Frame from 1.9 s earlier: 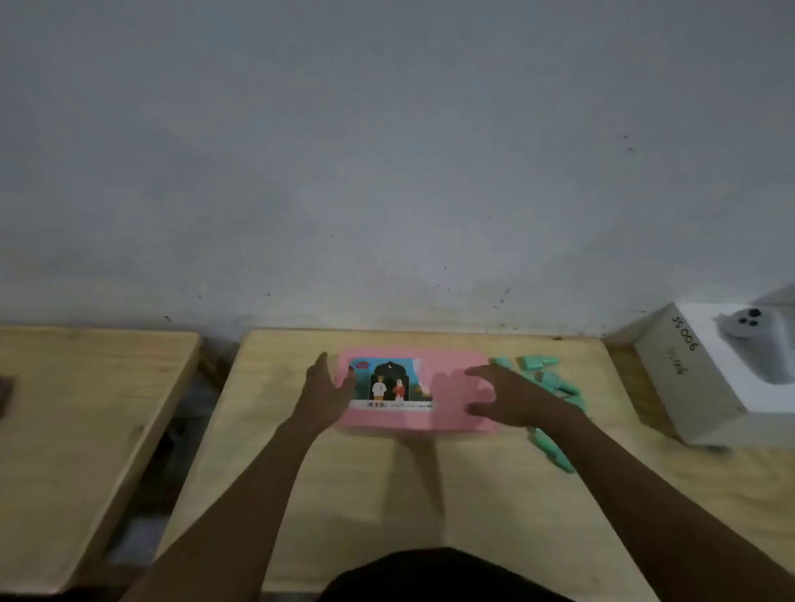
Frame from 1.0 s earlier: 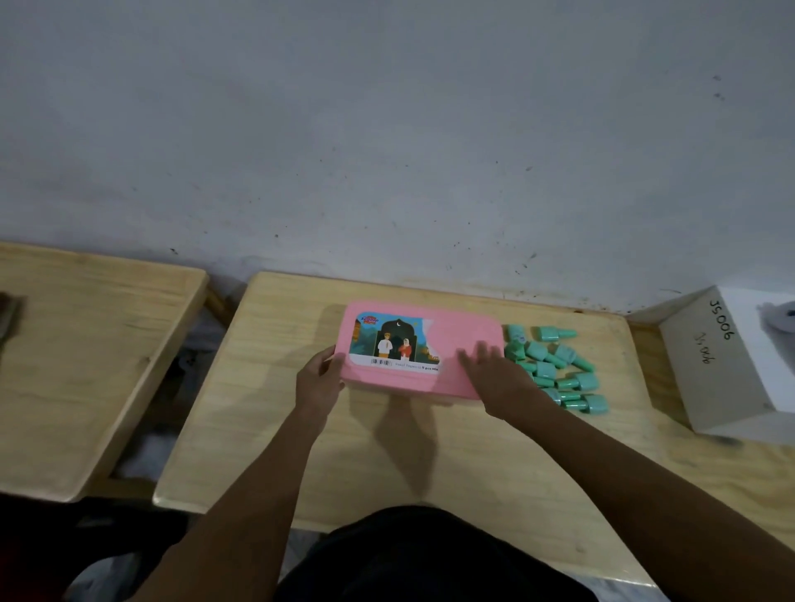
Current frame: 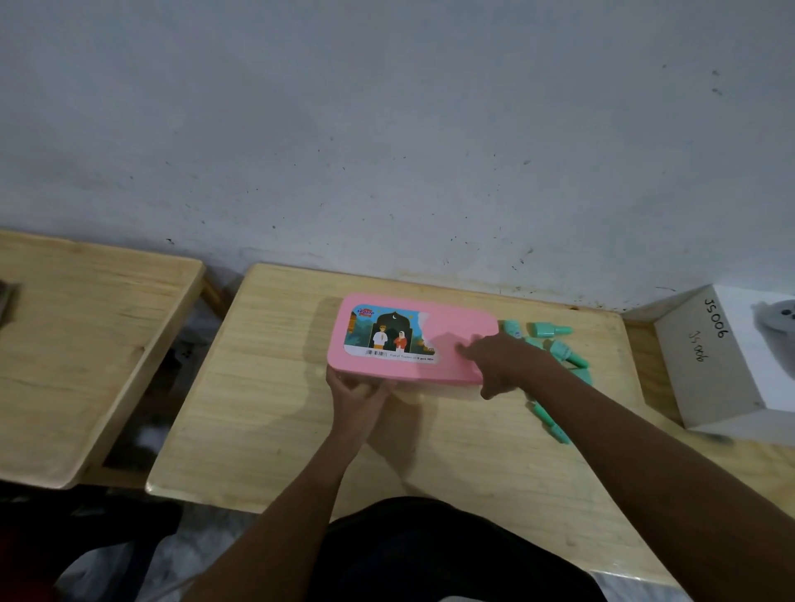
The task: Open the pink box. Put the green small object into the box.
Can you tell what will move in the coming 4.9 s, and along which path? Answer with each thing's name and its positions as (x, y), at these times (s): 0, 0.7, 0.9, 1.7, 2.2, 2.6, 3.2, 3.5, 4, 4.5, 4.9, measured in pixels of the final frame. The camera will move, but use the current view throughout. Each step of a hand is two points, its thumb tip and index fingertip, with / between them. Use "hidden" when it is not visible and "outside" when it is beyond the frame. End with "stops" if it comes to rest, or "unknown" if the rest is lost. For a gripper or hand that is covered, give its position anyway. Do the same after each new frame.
pink box lid with picture label: (414, 340) (430, 281) (398, 277) (270, 356) (292, 365) stops
small green bottle: (555, 424) (555, 424) (555, 424) (555, 424) (555, 424) (555, 424) (555, 424) (555, 424) (555, 424) (549, 421) (570, 401)
tan wooden stick: hidden (415, 325) (415, 325) (415, 325) (415, 325) (412, 327) (398, 341) (418, 348) stops
left hand: (400, 383)/(343, 358) (398, 377)/(333, 363) (344, 339)/(312, 342) (237, 340)/(245, 346) (332, 331)/(336, 338) (333, 334)/(337, 346) (333, 332)/(340, 340) (344, 320)/(342, 312) (496, 346)/(496, 335) (522, 340)/(513, 326) (525, 329)/(514, 330)
right hand: (481, 392)/(459, 344) (467, 261)/(461, 253) (416, 280)/(407, 263) (373, 371)/(377, 359) (407, 345)/(410, 332) (425, 333)/(428, 322) (389, 334)/(396, 365) (445, 341)/(442, 342) (579, 422)/(579, 411) (544, 421)/(550, 412) (567, 397)/(568, 399)

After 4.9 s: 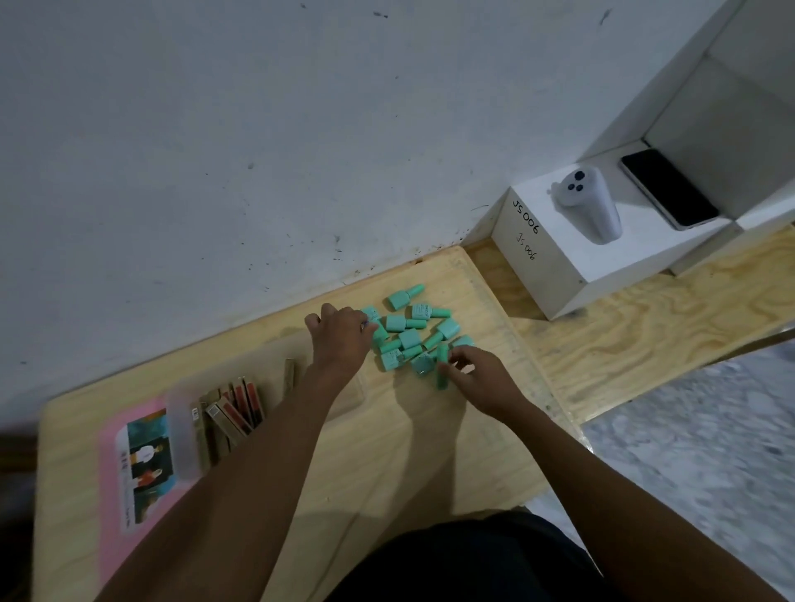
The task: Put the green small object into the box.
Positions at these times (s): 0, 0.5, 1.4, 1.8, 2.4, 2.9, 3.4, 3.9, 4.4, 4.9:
small green bottle: (443, 364) (419, 321) (336, 339) stops
small green bottle: (376, 331) (334, 330) (298, 350) (310, 353) (310, 347) (314, 341) stops
small green bottle: (462, 344) (462, 344) (462, 344) (462, 344) (462, 344) (462, 344) (448, 356) (447, 355) (478, 343) (473, 336)
small green bottle: (425, 361) (425, 361) (425, 361) (425, 361) (425, 361) (425, 361) (425, 361) (425, 361) (427, 348) (428, 335)
left hand: (373, 319)/(367, 322) (314, 312)/(320, 322) (290, 333)/(290, 338) (304, 339)/(301, 340) (311, 340)/(306, 338) (318, 341)/(309, 342) (330, 331)/(328, 321) (381, 322)/(376, 315) (441, 354)/(429, 344) (435, 339)/(424, 347)
right hand: (439, 363)/(442, 361) (401, 331)/(396, 335) (334, 344)/(343, 335) (336, 344)/(344, 335) (340, 340)/(342, 328) (351, 347)/(353, 333) (445, 362)/(444, 342) (442, 357)/(441, 345) (487, 328)/(480, 321) (480, 316)/(474, 313)

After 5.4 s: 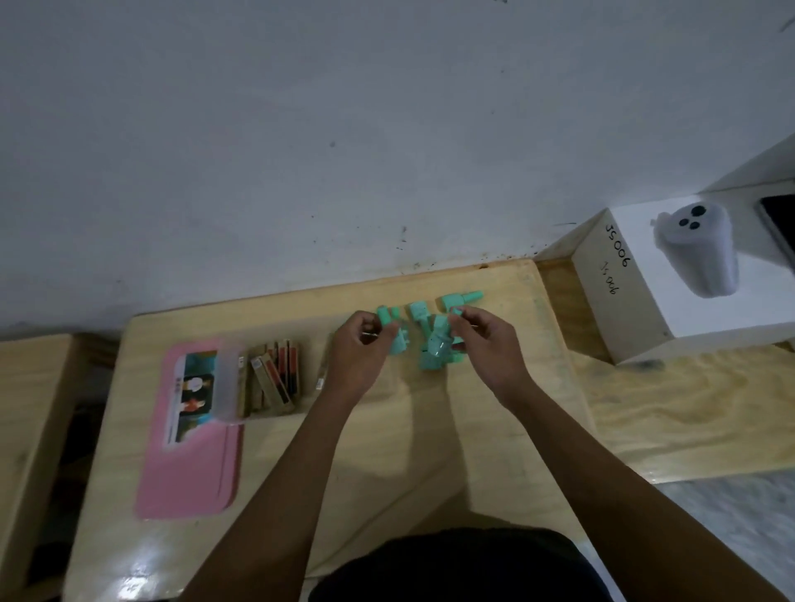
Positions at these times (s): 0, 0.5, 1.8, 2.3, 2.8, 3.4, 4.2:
small green bottle: (441, 335) (387, 332) (381, 338) stops
small green bottle: (389, 330) (339, 336) (361, 341) stops
small green bottle: (495, 346) (495, 346) (495, 346) (495, 346) (487, 356) (481, 342) (380, 344)
small green bottle: (435, 360) (435, 360) (435, 360) (435, 360) (451, 363) (419, 329) (340, 362)
left hand: (395, 320)/(388, 328) (343, 328)/(335, 326) (369, 346)/(359, 337) (445, 356)/(442, 340) (442, 359)/(443, 357) (427, 330)/(425, 324) (341, 358)/(337, 345)
right hand: (453, 317)/(448, 313) (380, 331)/(380, 316) (411, 344)/(411, 330) (506, 367)/(505, 351) (490, 357)/(487, 344) (491, 333)/(477, 325) (385, 354)/(384, 346)

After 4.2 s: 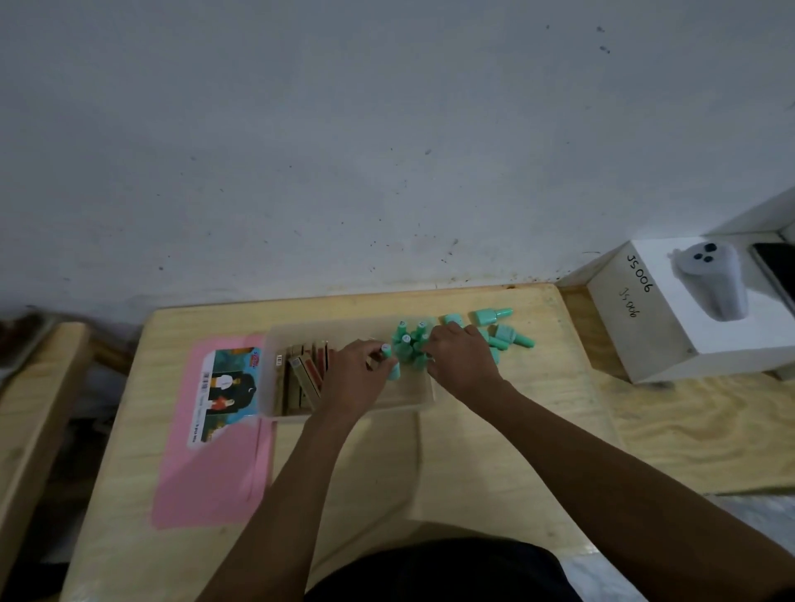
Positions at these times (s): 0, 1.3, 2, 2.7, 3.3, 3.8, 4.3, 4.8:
small green bottle: (391, 361) hidden (405, 353) stops
small green bottle: (512, 336) (512, 336) (518, 337) (454, 353) (423, 360) (424, 366) hidden hidden
small green bottle: (485, 356) (485, 356) (489, 351) (414, 337) (398, 354) (406, 361) hidden hidden
left hand: (395, 357)/(388, 345) (477, 348)/(474, 334) (480, 342)/(478, 342) (414, 335)/(412, 337) (406, 354)/(400, 355) (414, 362)/(409, 355) (445, 349)/(436, 344) (456, 325)/(469, 317)
right hand: (432, 358)/(429, 351) (514, 366)/(515, 352) (534, 337)/(535, 334) (466, 352)/(465, 332) (432, 374)/(427, 358) (432, 373)/(428, 361) (505, 369)/(508, 356) (498, 353)/(503, 333)

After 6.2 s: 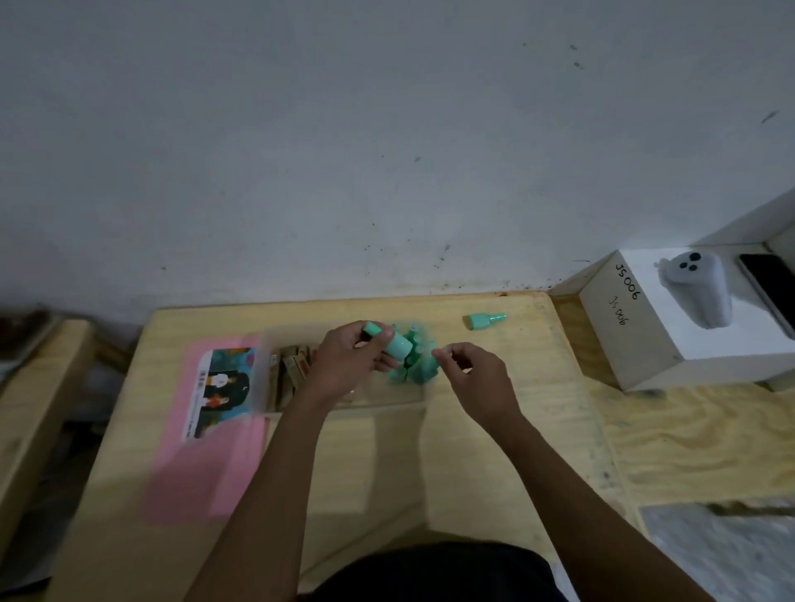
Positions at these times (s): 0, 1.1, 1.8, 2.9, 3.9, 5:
small green bottle: (429, 364) (416, 381) stops
small green bottle: (391, 341) (392, 367) (398, 377) hidden hidden hidden
small green bottle: (484, 320) (484, 320) (484, 320) (483, 320) (461, 343) (417, 385)
small green bottle: hidden hidden (433, 347) (426, 349) (417, 311) (396, 382)
left hand: (389, 333)/(394, 335) (403, 357)/(385, 379) (413, 375)/(393, 377) (426, 327)/(418, 324) (416, 295)/(412, 297) (399, 391)/(392, 388)
right hand: (437, 350)/(438, 357) (424, 375)/(429, 364) (450, 376)/(447, 371) (504, 321)/(497, 305) (482, 325)/(476, 339) (417, 381)/(417, 377)

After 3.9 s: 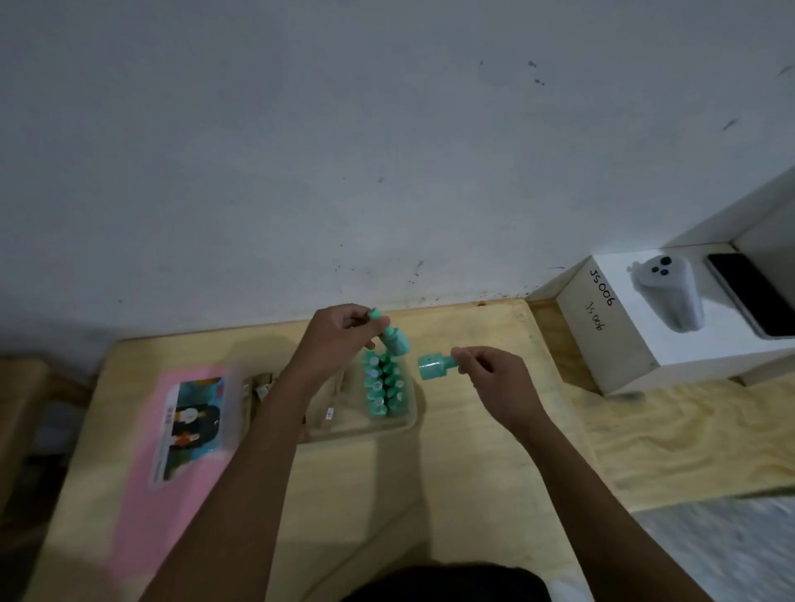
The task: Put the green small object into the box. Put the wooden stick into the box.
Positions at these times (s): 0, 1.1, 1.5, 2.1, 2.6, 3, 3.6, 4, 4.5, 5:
small green bottle: (437, 365) (395, 409) (393, 410) (396, 413) stops
small green bottle: (390, 335) (374, 408) (380, 410) (376, 417) (372, 423) stops
wooden stick with red stripe: (276, 407) (276, 407) (276, 407) (276, 407) (276, 407) (260, 409) (259, 401) (254, 400) (236, 413) (236, 413)
left hand: (387, 319)/(384, 321) (378, 418)/(370, 415) (389, 419)/(377, 415) (267, 400)/(247, 391) (217, 434)/(221, 435) (222, 429)/(226, 431) (224, 429)/(227, 427) stops
right hand: (458, 346)/(453, 360) (395, 406)/(395, 400) (396, 406)/(400, 400) (383, 404)/(379, 399) (293, 435)/(286, 429) (249, 419)/(254, 423) (248, 396)/(259, 423) (273, 396)/(256, 410) (255, 409)/(252, 427) (263, 412)/(272, 408)

